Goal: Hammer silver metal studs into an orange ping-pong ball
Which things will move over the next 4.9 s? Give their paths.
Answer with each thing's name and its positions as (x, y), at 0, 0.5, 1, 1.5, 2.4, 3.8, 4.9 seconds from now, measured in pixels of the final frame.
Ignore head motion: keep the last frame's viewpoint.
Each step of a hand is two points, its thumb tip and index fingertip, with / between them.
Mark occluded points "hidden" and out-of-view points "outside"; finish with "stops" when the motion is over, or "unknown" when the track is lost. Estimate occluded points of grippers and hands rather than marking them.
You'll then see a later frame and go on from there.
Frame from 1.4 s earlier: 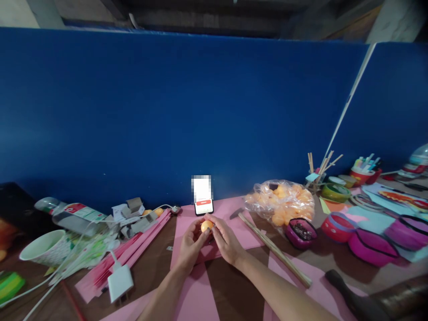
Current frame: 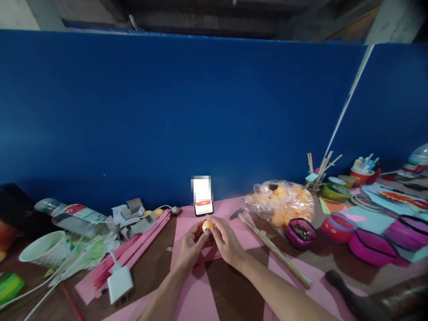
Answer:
right hand: (214, 228)/(207, 218) (211, 232)/(210, 222) (211, 234)/(207, 220) (212, 232)/(210, 221) (217, 233)/(217, 232) (213, 235)/(213, 232) (218, 226)/(213, 226)

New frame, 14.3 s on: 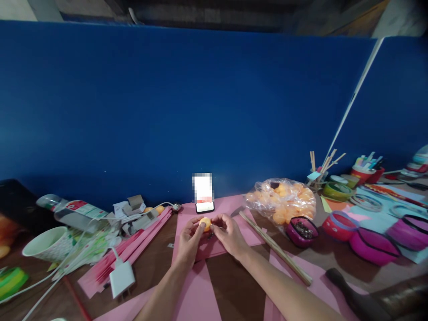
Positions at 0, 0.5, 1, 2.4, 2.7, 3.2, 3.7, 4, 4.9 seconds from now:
small hammer with pale wooden handle: (274, 244) (274, 244) (274, 244) (235, 240) (233, 243) stops
right hand: (213, 224)/(213, 223) (202, 229)/(197, 223) (214, 271)/(202, 256) (250, 259)/(236, 244) (249, 262)/(234, 246) (249, 263)/(237, 250) stops

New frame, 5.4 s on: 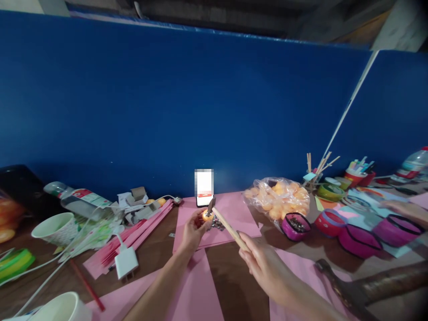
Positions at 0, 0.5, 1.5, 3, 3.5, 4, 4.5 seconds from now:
small hammer with pale wooden handle: (234, 234) (233, 233) (233, 234) (265, 234) (265, 235) (249, 212) (249, 212)
right hand: (247, 249)/(236, 238) (246, 251)/(235, 238) (246, 250)/(236, 241) (274, 242)/(263, 226) (274, 245)/(265, 228) (241, 226)/(234, 217) (219, 208)/(214, 208)

